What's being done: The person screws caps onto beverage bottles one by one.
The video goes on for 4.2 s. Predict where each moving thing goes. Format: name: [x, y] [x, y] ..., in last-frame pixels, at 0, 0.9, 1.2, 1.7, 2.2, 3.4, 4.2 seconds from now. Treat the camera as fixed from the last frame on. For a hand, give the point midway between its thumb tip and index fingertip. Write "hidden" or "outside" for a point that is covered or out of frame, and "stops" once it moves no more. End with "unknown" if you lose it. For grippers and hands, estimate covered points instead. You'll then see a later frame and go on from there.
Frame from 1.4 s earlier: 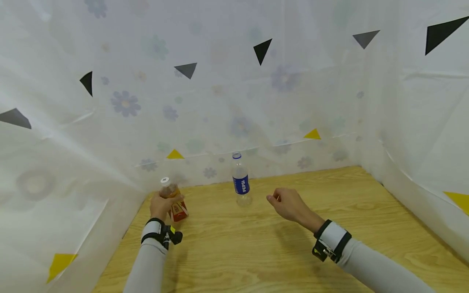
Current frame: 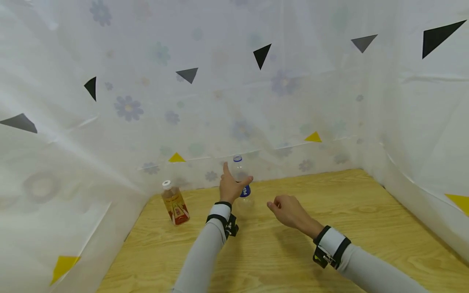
clear Pepsi bottle with blue label: [243, 184] [240, 178] [247, 185] [251, 196] [254, 196] stops
left hand: [241, 170] [243, 167] [252, 177] [258, 189] [261, 190] stops
right hand: [272, 208] [272, 210] [274, 210] [284, 195] [290, 187] [285, 194] [278, 192]

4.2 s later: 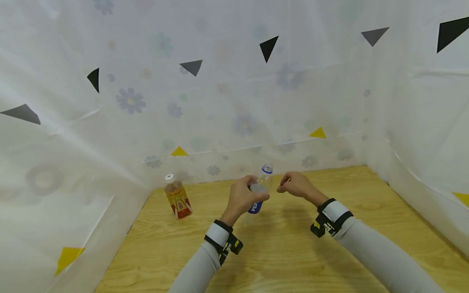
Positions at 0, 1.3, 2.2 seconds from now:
right hand: [282, 189] [271, 174] [275, 176]

